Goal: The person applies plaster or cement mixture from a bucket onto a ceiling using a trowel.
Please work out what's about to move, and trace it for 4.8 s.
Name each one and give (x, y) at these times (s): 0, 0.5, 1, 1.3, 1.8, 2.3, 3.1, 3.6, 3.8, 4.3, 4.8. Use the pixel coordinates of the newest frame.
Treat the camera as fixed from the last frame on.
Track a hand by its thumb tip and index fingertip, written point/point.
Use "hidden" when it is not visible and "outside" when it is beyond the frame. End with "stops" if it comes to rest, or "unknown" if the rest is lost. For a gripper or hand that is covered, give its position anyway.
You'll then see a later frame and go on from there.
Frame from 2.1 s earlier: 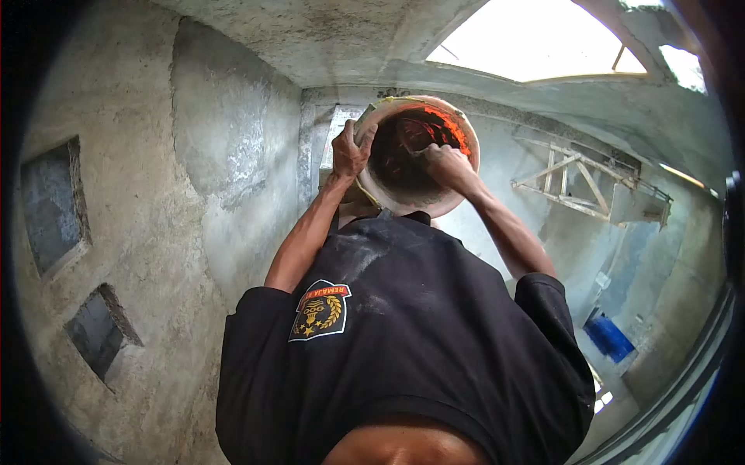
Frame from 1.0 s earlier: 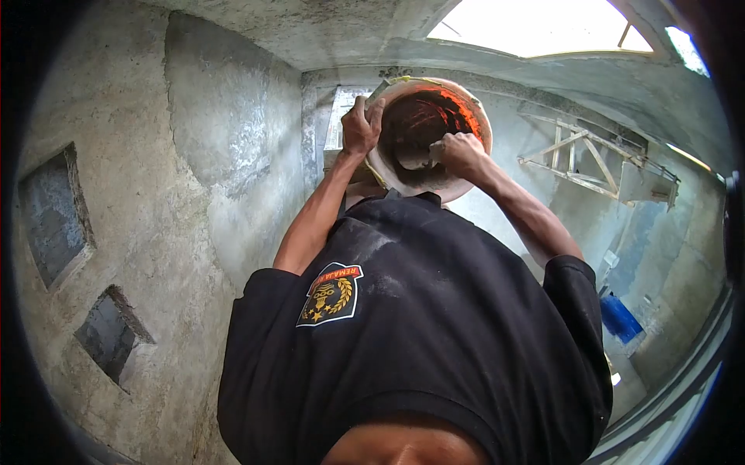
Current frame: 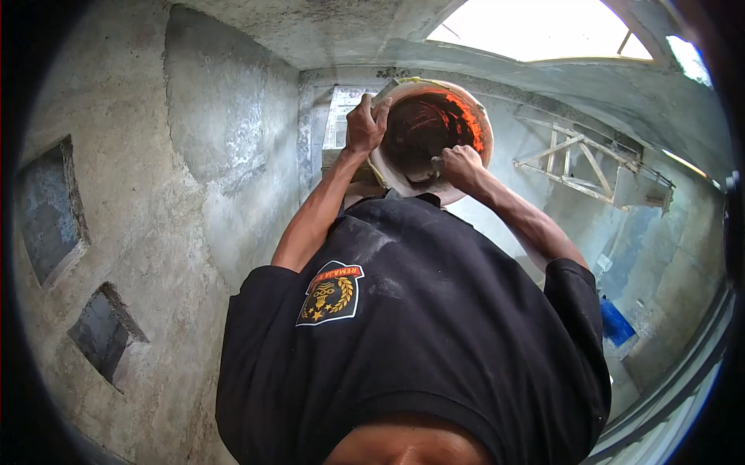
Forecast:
orange bucket with cement-coated rim: (430, 142) (428, 142) (429, 141) (426, 141) (428, 141) (433, 140) (437, 137) (424, 123) (416, 127) (423, 132) (423, 126)
pointed metal trowel: (421, 170) (416, 153) (415, 160) (429, 144) (433, 142) (428, 170) (431, 160) (455, 136) (478, 99) hidden hidden
left hand: (389, 100)/(375, 105) (388, 102)/(374, 106) (387, 99)/(372, 103) (386, 101)/(371, 103) (386, 102)/(372, 104) (398, 98)/(383, 100) (401, 92)/(387, 95) (368, 93)/(356, 96) (359, 107)/(351, 114) stops
right hand: (443, 167)/(446, 170) (437, 156)/(438, 156) (442, 163)/(434, 159) (459, 155)/(451, 153) (460, 161)/(451, 150) (453, 184)/(452, 169) (465, 182)/(458, 175) (477, 176)/(475, 178) (488, 155)/(479, 152) unknown

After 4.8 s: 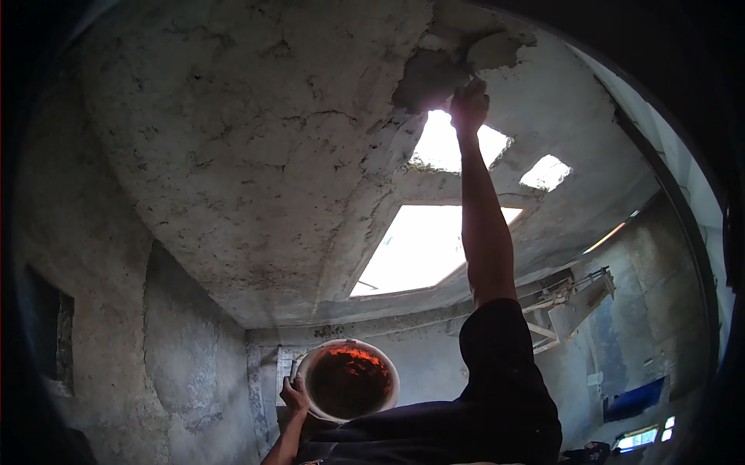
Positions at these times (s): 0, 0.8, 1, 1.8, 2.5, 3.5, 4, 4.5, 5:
orange bucket with cement-coated rim: (348, 380) (348, 379) (348, 379) (348, 377) (348, 377) (348, 378) (347, 382) (349, 385) (328, 380)
pointed metal trowel: (488, 56) (453, 77) (448, 82) (492, 103) (436, 69) (485, 179) (373, 358) (371, 387) (359, 387)
left hand: (298, 374)/(293, 380) (298, 372)/(294, 378) (298, 372)/(293, 377) (297, 369)/(291, 374) (297, 369)/(290, 374) (309, 374)/(289, 375) (312, 385)/(300, 385) (316, 375)/(307, 366) (301, 369)/(292, 359)
right hand: (454, 93)/(467, 84) (423, 118)/(451, 101) (433, 132)/(444, 108) (473, 133)/(484, 126) (423, 103)/(447, 95) (467, 212)/(480, 215) (400, 384)/(407, 378) (393, 395)/(398, 384) (387, 389)/(388, 379)

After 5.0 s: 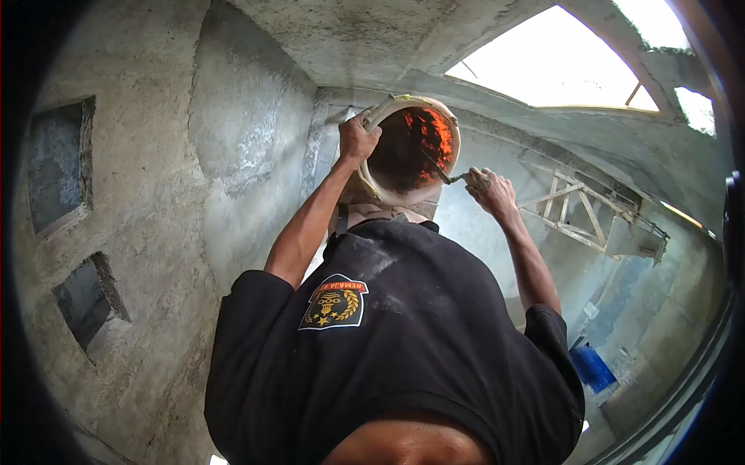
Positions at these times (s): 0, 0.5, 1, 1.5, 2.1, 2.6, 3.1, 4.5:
orange bucket with cement-coated rim: (409, 151) (416, 143) (417, 130) (403, 100) (391, 114) (373, 118) (375, 120) (380, 126)
pointed metal trowel: (439, 171) (422, 155) (396, 157) (424, 161) hidden hidden hidden hidden
left hand: (380, 128)/(373, 113) (389, 106)/(380, 98) (380, 90)/(372, 71) (344, 79)/(340, 76) (335, 111)/(328, 108) (317, 119)/(310, 127) (321, 125)/(314, 127) (327, 127)/(319, 128)
right hand: (469, 188)/(474, 177) (459, 171)/(457, 159) (441, 177)/(432, 165) (452, 196)/(451, 197) (642, 67)/(623, 48) unknown

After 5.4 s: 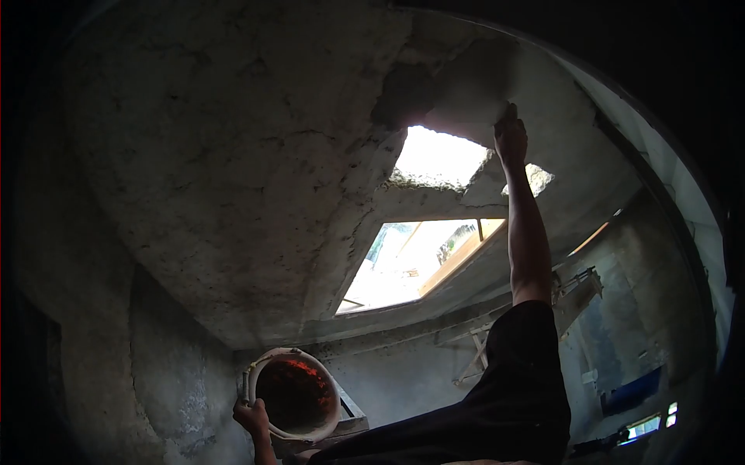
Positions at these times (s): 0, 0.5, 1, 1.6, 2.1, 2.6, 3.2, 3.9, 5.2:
pointed metal trowel: (509, 77) (509, 81) (511, 85) (502, 103) (465, 115) (386, 330) (323, 409) (300, 416) (491, 139)
right hand: (498, 119)/(508, 102) (497, 125)/(508, 110) (498, 126)/(510, 113) (493, 144)/(502, 130) (450, 160)/(466, 145) (406, 368)/(407, 364) (351, 410)/(344, 397) (329, 420)/(324, 407) (487, 192)/(468, 192)

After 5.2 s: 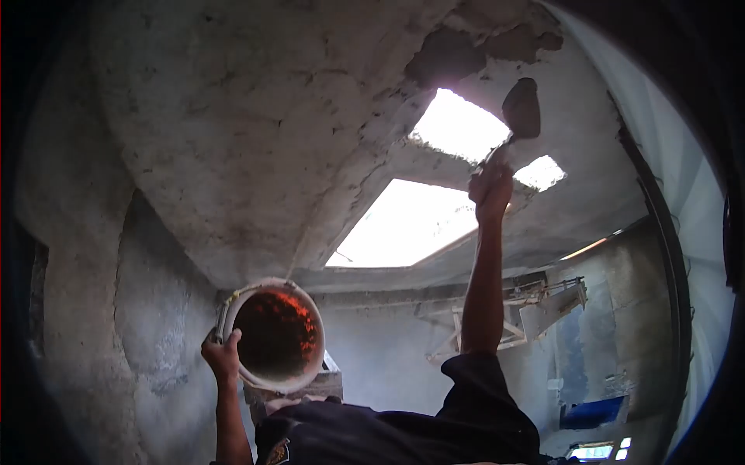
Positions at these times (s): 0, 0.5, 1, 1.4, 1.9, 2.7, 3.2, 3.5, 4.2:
pointed metal trowel: (520, 115) (527, 60) (516, 70) (518, 90) (532, 68) (501, 75) (524, 67) (498, 60) (535, 74)
right hand: (507, 164)/(489, 160) (510, 102)/(524, 90) (498, 113)/(517, 100) (501, 134)/(514, 121) (518, 103)/(530, 100) (480, 108)/(489, 104) (495, 96)/(505, 98) (476, 94)/(484, 88) (520, 106)/(531, 109)

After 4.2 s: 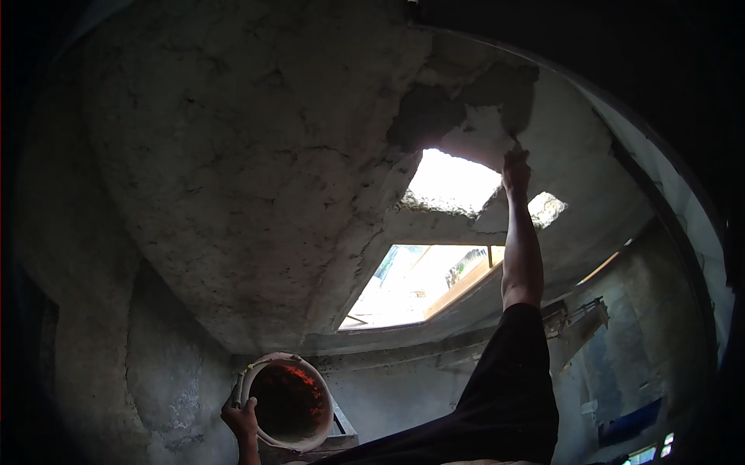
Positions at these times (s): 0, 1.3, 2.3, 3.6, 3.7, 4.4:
orange bucket with cement-coated rim: (286, 401) (284, 404) (280, 414) (279, 415) (277, 412) (276, 403)
pointed metal trowel: (517, 114) (386, 273) (318, 420) (278, 431) (280, 430) (381, 317)
right hand: (507, 151)/(518, 151) (399, 318)/(410, 311) (347, 436)/(354, 425) (316, 438)/(314, 433) (316, 440)/(321, 440) (386, 379)/(371, 374)

